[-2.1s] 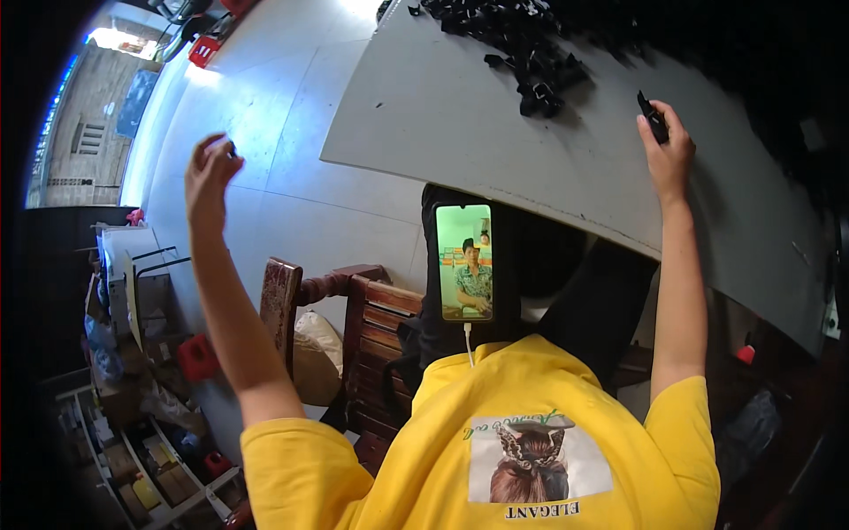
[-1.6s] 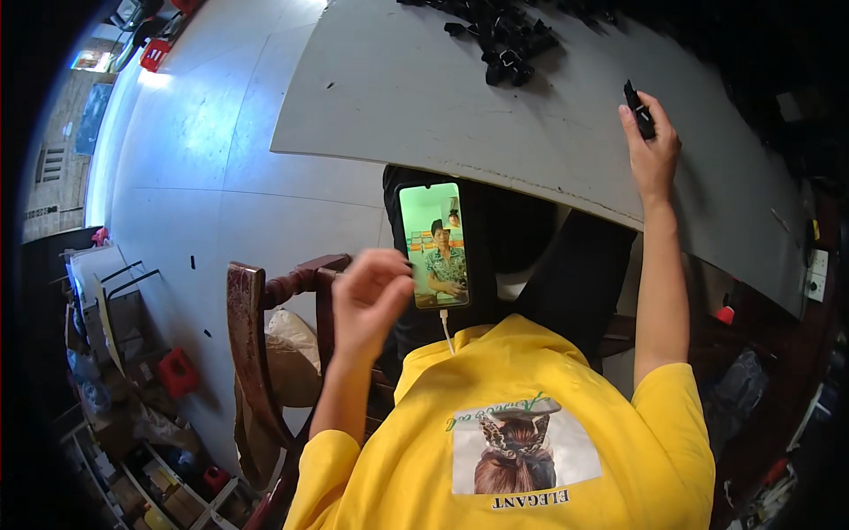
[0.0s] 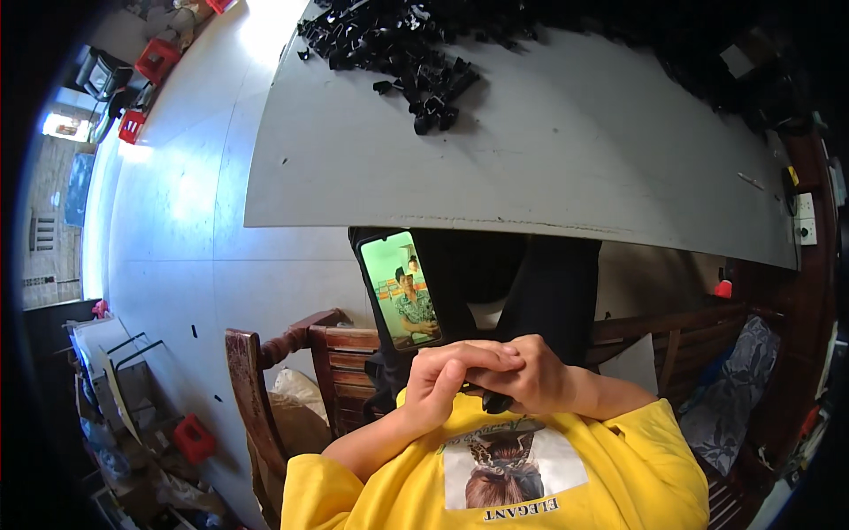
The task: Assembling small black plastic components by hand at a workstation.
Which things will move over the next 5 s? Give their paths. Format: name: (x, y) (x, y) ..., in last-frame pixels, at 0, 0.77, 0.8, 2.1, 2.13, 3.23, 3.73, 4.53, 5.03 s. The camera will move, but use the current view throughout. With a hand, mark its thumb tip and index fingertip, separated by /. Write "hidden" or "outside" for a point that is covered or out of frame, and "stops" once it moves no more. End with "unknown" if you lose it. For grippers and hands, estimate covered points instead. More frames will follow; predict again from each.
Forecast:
small black plastic cap: hidden (421, 120) (422, 119) (469, 260) (471, 261) (490, 344) (492, 348) hidden hidden
handful of black plastic clips: hidden (466, 103) (466, 104) (559, 282) (560, 284) (562, 350) (558, 360) (523, 403) (500, 411)
left hand: (456, 360)/(504, 365) (421, 130)/(413, 114) (422, 130)/(413, 116) (474, 281)/(476, 234) (475, 280)/(477, 233) (491, 362)/(495, 329) (488, 363)/(497, 330) (498, 365)/(538, 375) (486, 370)/(520, 386)
right hand: (488, 386)/(464, 377) (486, 101)/(468, 82) (486, 102)/(465, 85) (549, 261)/(532, 227) (550, 262)/(534, 229) (542, 352)/(542, 323) (543, 360)/(537, 332) (519, 392)/(501, 376) (491, 390)/(480, 380)

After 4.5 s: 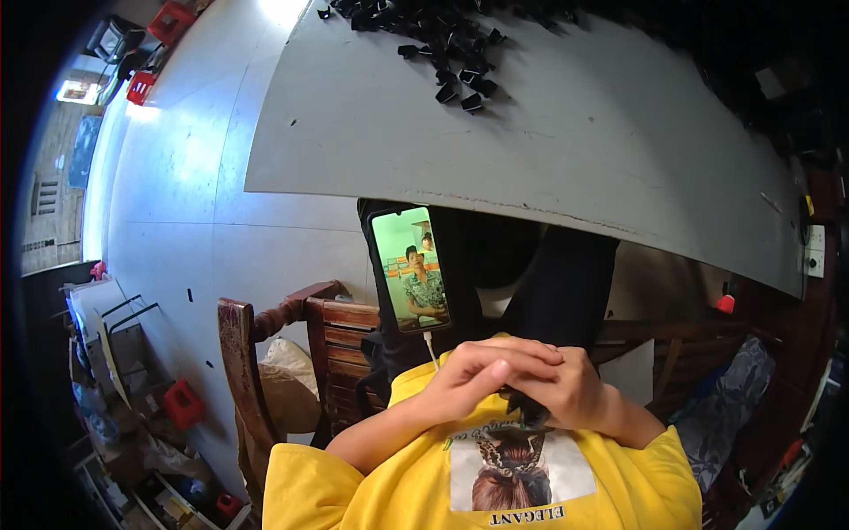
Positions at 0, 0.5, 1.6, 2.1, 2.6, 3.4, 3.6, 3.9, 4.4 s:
handful of black plastic clips: (528, 404) (503, 410) hidden hidden hidden hidden hidden hidden hidden
small black plastic cap: hidden hidden (452, 89) (391, 75) (67, 258) (239, 189) (300, 181) (318, 195) (284, 229)
long black plastic clip: hidden hidden hidden (532, 60) (552, 92) (545, 92) (547, 96) (549, 86) (625, 99)
left hand: (510, 364)/(546, 376) (495, 368)/(527, 386) (450, 101)/(444, 94) (390, 85)/(380, 77) (63, 257)/(57, 294) (234, 196)/(225, 177) (300, 188)/(292, 168) (313, 208)/(309, 183) (277, 241)/(278, 220)
right hand: (523, 389)/(506, 372) (494, 385)/(484, 374) (481, 59)/(497, 54) (524, 61)/(529, 58) (540, 87)/(544, 81) (534, 88)/(542, 80) (535, 93)/(543, 85) (538, 87)/(543, 81) (633, 92)/(615, 85)

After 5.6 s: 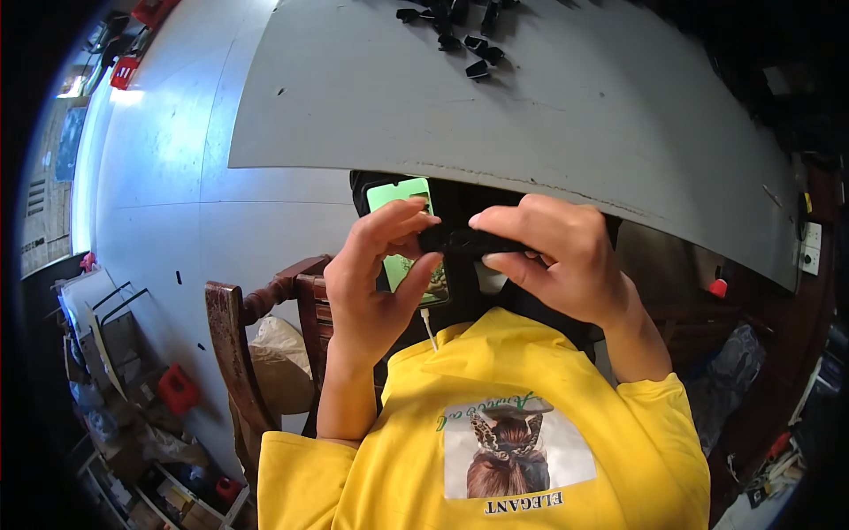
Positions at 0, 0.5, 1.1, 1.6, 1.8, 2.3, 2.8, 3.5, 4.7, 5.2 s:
small black plastic cap: (431, 240) (458, 269) hidden hidden hidden hidden hidden hidden hidden hidden
long black plastic clip: (484, 244) (496, 268) (592, 213) (662, 170) (542, 45) hidden hidden hidden hidden hidden
small black plastic cap: (478, 70) (478, 70) (478, 70) (478, 70) (478, 70) (479, 125) (512, 201) hidden hidden hidden
long black plastic clip: hidden hidden (498, 13) (498, 13) (498, 13) (575, 111) (559, 211) hidden hidden hidden
small black plastic cap: hidden hidden hidden hidden hidden (502, 51) (502, 51) (502, 51) (513, 88) (498, 198)
long black plastic clip: hidden hidden hidden hidden hidden hidden hidden hidden (603, 118) (587, 165)
left hand: (431, 255)/(414, 202) (455, 281)/(457, 237) (484, 327)/(525, 353) (290, 184)/(338, 106) (461, 100)/(463, 75) (473, 145)/(470, 131) (500, 217)/(500, 208) (526, 120)/(530, 113) (509, 102)/(498, 95) (486, 220)/(482, 208)
right hand: (491, 257)/(483, 220) (508, 281)/(500, 249) (483, 373)/(474, 355) (620, 141)/(619, 167) (524, 34)/(510, 18) (552, 125)/(559, 95) (549, 216)/(554, 188) (543, 191)/(547, 163) (596, 94)/(588, 57) (600, 184)/(601, 154)

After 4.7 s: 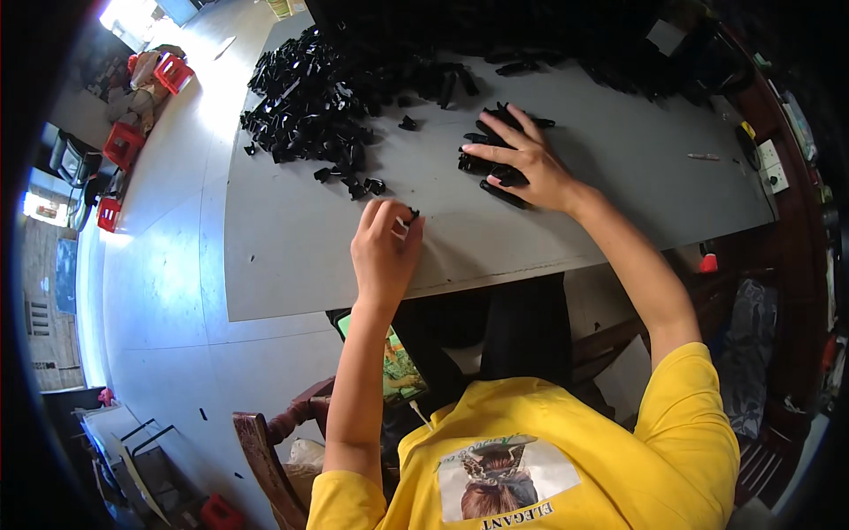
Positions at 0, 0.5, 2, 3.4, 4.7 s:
small black plastic cap: (410, 216) (415, 312) hidden hidden hidden
long black plastic clip: (504, 195) (495, 247) (514, 255) hidden hidden
small black plastic cap: hidden (359, 191) (359, 191) (389, 343) hidden
handful of black plastic clips: hidden hidden hidden (463, 328) (471, 403)
left hand: (419, 222)/(407, 220) (425, 325)/(415, 318) (365, 217)/(365, 210) (395, 355)/(385, 349) (443, 355)/(487, 354)
right hand: (492, 176)/(472, 149) (515, 256)/(501, 234) (498, 267)/(505, 248) (459, 330)/(453, 306) (477, 399)/(451, 381)

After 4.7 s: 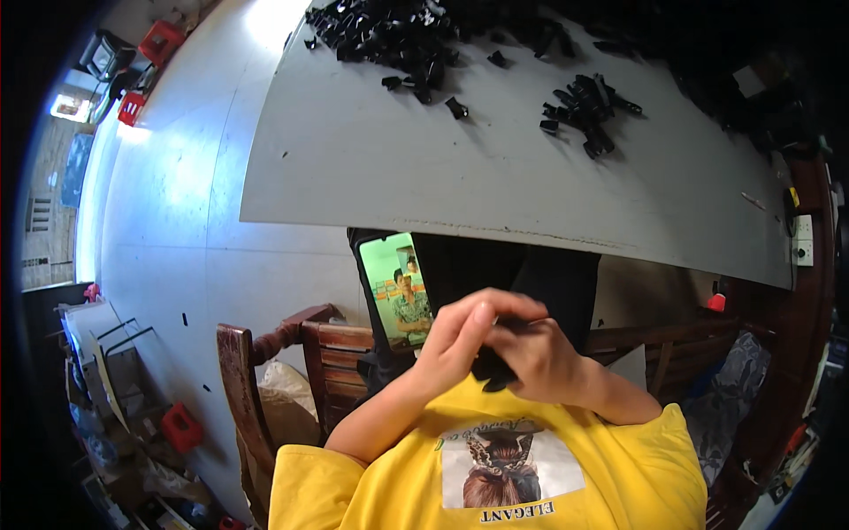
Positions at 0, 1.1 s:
handful of black plastic clips: (495, 364) (607, 134)
left hand: (489, 304)/(527, 316) (407, 98)/(410, 94)
right hand: (495, 362)/(476, 335) (600, 142)/(611, 128)

